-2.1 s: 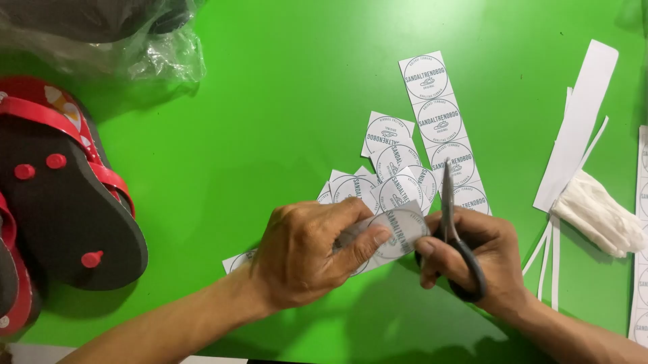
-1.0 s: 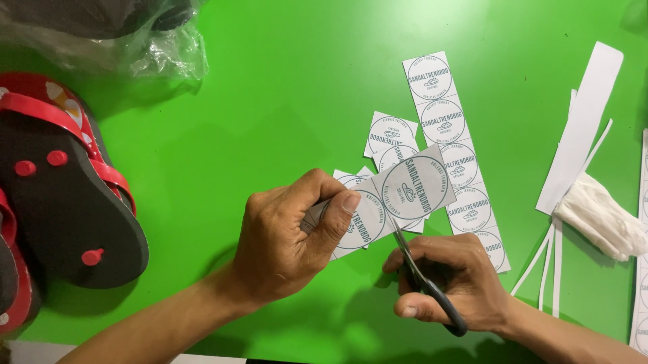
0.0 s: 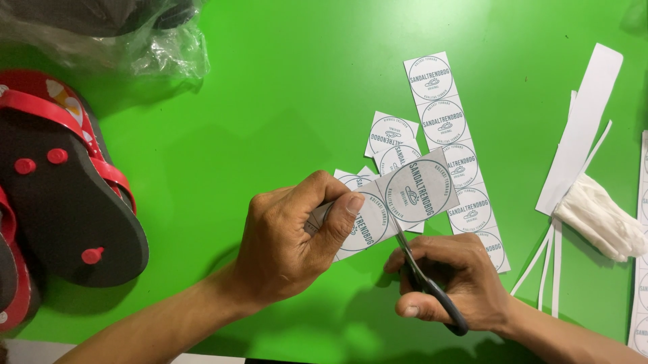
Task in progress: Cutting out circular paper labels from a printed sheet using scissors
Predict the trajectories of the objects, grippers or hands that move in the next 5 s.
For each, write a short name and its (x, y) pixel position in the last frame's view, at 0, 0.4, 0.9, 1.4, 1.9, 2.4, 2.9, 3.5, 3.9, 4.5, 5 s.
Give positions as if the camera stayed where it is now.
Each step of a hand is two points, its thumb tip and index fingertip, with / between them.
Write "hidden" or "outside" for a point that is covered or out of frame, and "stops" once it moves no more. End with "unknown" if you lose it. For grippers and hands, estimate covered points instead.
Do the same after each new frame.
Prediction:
short strip of printed round labels: (373, 208) (373, 209) (374, 209) (375, 210) (375, 208) (374, 208) (375, 209) (380, 216) (380, 217) (384, 228) (380, 230)
left hand: (356, 205)/(343, 215) (357, 205)/(344, 215) (356, 205)/(343, 217) (356, 206)/(346, 216) (356, 205)/(346, 215) (354, 205)/(344, 217) (357, 205)/(347, 215) (363, 211)/(351, 221) (363, 211)/(350, 223) (371, 221)/(357, 232) (371, 221)/(355, 231)
right hand: (400, 312)/(392, 277) (399, 314)/(391, 276) (400, 313)/(392, 276) (401, 309)/(396, 277) (400, 303)/(398, 278) (397, 302)/(402, 281) (398, 300)/(402, 280) (397, 301)/(401, 281) (397, 301)/(402, 283) (401, 303)/(396, 274) (398, 297)/(401, 277)

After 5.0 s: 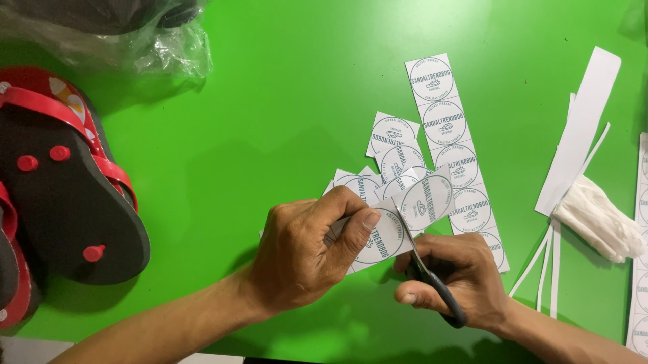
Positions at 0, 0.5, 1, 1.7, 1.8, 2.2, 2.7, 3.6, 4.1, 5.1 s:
black-handled scissors: (420, 264) (422, 265) (422, 265) (421, 265) (421, 265) (422, 265) (420, 261) (448, 231) (413, 272) (412, 271)
short strip of printed round labels: (383, 229) (387, 232) (387, 234) (386, 234) (386, 234) (386, 235) (375, 238) (367, 196) (376, 205) (381, 209)
left hand: (373, 220)/(358, 230) (378, 224)/(361, 234) (379, 226)/(362, 235) (377, 226)/(361, 235) (378, 224)/(362, 234) (378, 224)/(362, 234) (377, 219)/(361, 228) (351, 191)/(336, 201) (360, 204)/(347, 214) (363, 208)/(348, 215)
right hand: (400, 296)/(402, 276) (404, 300)/(403, 277) (403, 298)/(405, 279) (402, 296)/(400, 277) (403, 297)/(400, 277) (401, 295)/(399, 276) (398, 289)/(399, 278) (425, 256)/(411, 233) (398, 314)/(387, 279) (399, 316)/(388, 279)

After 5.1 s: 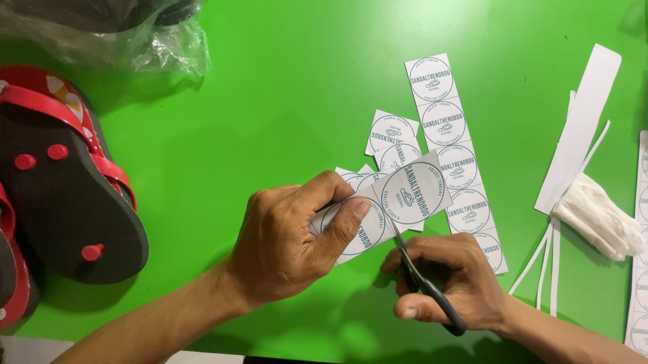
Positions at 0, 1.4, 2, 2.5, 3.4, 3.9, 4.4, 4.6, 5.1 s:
short strip of printed round labels: (380, 207) (381, 206) (382, 206) (382, 206) (389, 215) (388, 217) (388, 216) (388, 216) (395, 224)
left hand: (362, 207)/(346, 213) (363, 207)/(348, 214) (363, 205)/(347, 215) (362, 205)/(346, 214) (369, 217)/(353, 222) (370, 217)/(355, 222) (369, 217)/(354, 222) (370, 215)/(354, 221) (376, 221)/(361, 228)
right hand: (397, 314)/(387, 277) (398, 308)/(393, 280) (397, 305)/(397, 282) (396, 304)/(400, 284) (398, 308)/(395, 280) (398, 305)/(396, 281) (396, 303)/(402, 285) (394, 301)/(403, 285) (398, 306)/(395, 277)

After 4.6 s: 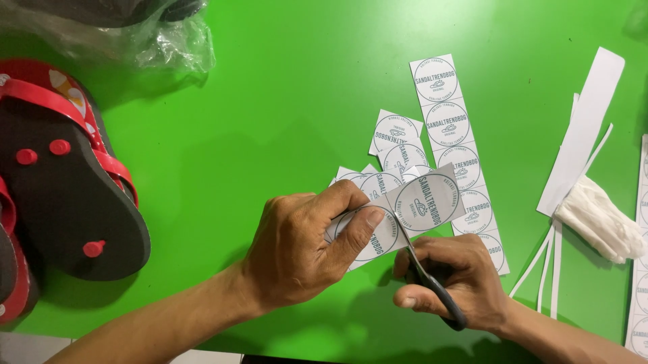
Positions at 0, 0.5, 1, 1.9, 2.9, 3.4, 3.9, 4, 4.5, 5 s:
black-handled scissors: (419, 267) (419, 267) (419, 267) (420, 265) (421, 265) (421, 265) (420, 264) (420, 265) (428, 254) (483, 222)
short strip of printed round labels: (394, 216) (400, 224) (399, 225) (399, 225) (399, 229) (394, 231) (376, 242) (375, 243) (374, 251) (401, 215)
left hand: (376, 215)/(359, 221) (382, 221)/(366, 228) (381, 222)/(366, 229) (382, 222)/(367, 230) (385, 228)/(369, 232) (385, 226)/(370, 233) (385, 226)/(370, 231) (385, 226)/(370, 230) (393, 234)/(376, 239) (385, 222)/(374, 227)
right hand: (399, 301)/(406, 285) (401, 306)/(398, 277) (402, 302)/(399, 278) (400, 298)/(401, 280) (401, 299)/(401, 278) (401, 299)/(404, 279) (401, 298)/(400, 278) (398, 296)/(401, 280) (400, 276)/(408, 266) (452, 228)/(448, 234)

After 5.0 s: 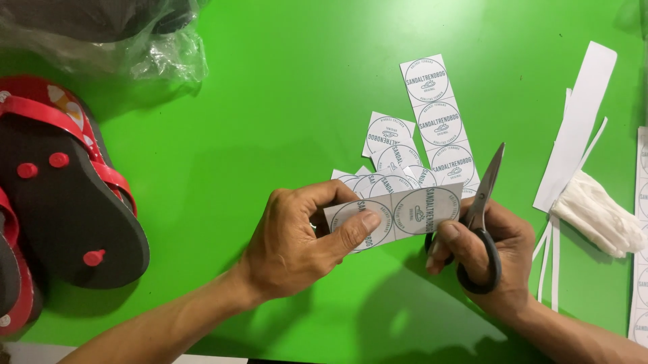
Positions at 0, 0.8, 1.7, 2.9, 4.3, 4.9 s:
black-handled scissors: (474, 220) (409, 275) (413, 271) stops
short strip of printed round labels: (393, 216) (376, 188) (389, 204) stops
left hand: (375, 223)/(365, 229) (352, 211)/(334, 234) (363, 221)/(355, 227) stops
right hand: (444, 227)/(441, 234) (394, 317)/(385, 280) (396, 314)/(388, 276) (399, 311)/(389, 277) (398, 302)/(394, 278) (397, 301)/(395, 277)

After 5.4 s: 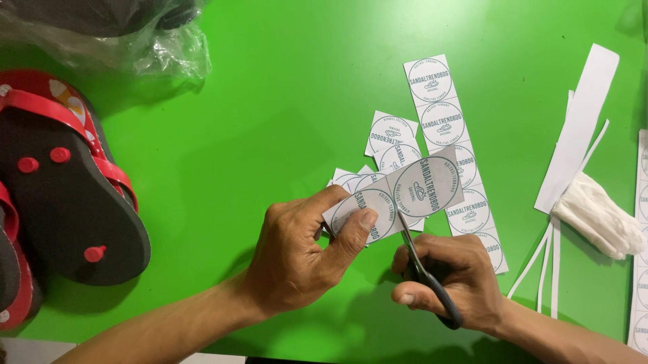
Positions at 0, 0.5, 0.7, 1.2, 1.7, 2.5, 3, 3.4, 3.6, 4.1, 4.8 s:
short strip of printed round labels: (393, 200) (386, 203) (382, 205) (387, 214) (388, 215) (386, 220) (390, 223) (389, 223) (387, 224) (391, 230) (389, 230)

